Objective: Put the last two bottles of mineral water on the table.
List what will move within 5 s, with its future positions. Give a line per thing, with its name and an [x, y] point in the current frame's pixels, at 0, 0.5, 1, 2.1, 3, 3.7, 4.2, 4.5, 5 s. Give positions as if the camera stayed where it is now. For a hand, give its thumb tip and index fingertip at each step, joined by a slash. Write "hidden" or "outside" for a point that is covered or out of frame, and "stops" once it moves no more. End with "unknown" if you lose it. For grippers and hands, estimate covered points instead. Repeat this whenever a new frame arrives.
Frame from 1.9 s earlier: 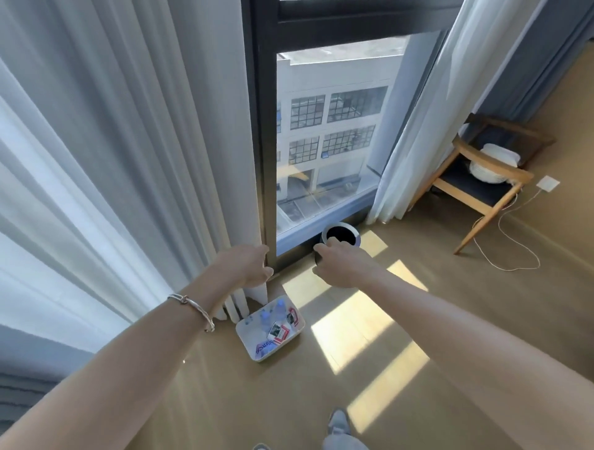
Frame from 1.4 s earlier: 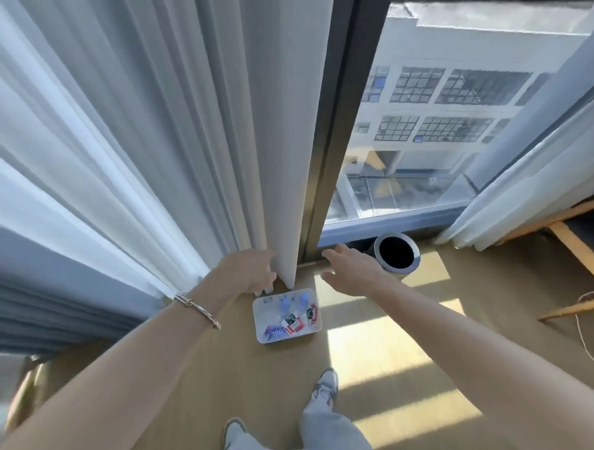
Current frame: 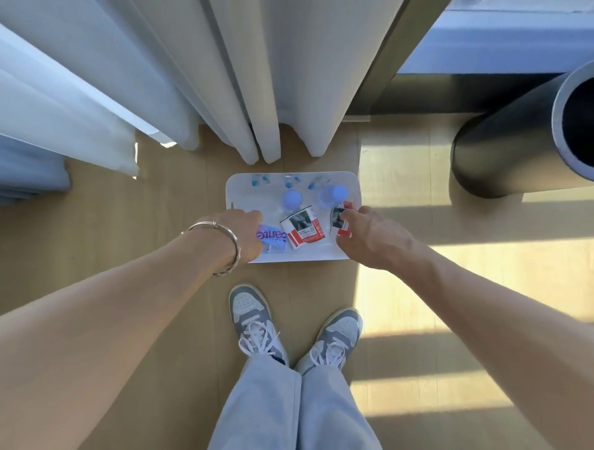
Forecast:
clear water bottle with blue cap: [291, 199] [291, 199] hidden hidden hidden hidden [269, 226] hidden hidden
clear water bottle with blue cap: [333, 196] [333, 196] [327, 198] [318, 225] [313, 228] [315, 219] [335, 210] [309, 230] [309, 243]
left hand: [257, 233]/[256, 214] [276, 220]/[281, 192] [293, 206]/[299, 194] [278, 229]/[309, 188] [284, 229]/[299, 210] [270, 234]/[275, 223] [257, 233]/[263, 215] [265, 232]/[285, 194] [264, 239]/[295, 189]
right hand: [341, 231]/[343, 217] [341, 209]/[347, 193] [326, 201]/[331, 189] [319, 231]/[318, 213] [316, 233]/[312, 217] [326, 220]/[328, 207] [337, 220]/[344, 207] [313, 237]/[316, 223] [302, 247]/[292, 211]

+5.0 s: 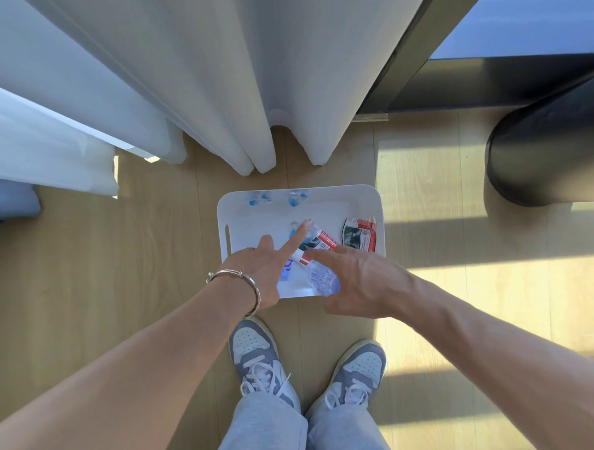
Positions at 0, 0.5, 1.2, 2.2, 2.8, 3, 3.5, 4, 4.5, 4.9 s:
clear water bottle with blue cap: [323, 277] [314, 275] [353, 281] hidden hidden hidden hidden hidden hidden hidden
left hand: [265, 275]/[303, 210] [273, 275]/[314, 217] [266, 246]/[284, 238] unknown
right hand: [316, 291]/[300, 241] [313, 287]/[303, 240] [357, 277]/[348, 252] unknown

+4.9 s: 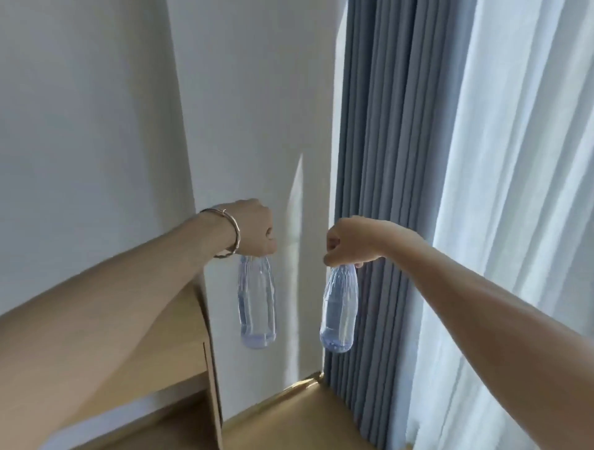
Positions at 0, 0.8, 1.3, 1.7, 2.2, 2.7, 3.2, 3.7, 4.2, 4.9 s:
clear water bottle with blue cap: [256, 299] [30, 280] outside outside outside outside outside outside outside outside
clear water bottle with blue cap: [340, 304] [117, 265] [8, 267] outside outside outside outside stops
left hand: [270, 240]/[256, 244] [37, 235]/[20, 242] outside outside outside outside outside outside outside outside
right hand: [328, 258]/[336, 264] [99, 245]/[107, 245] outside outside outside outside outside outside outside outside

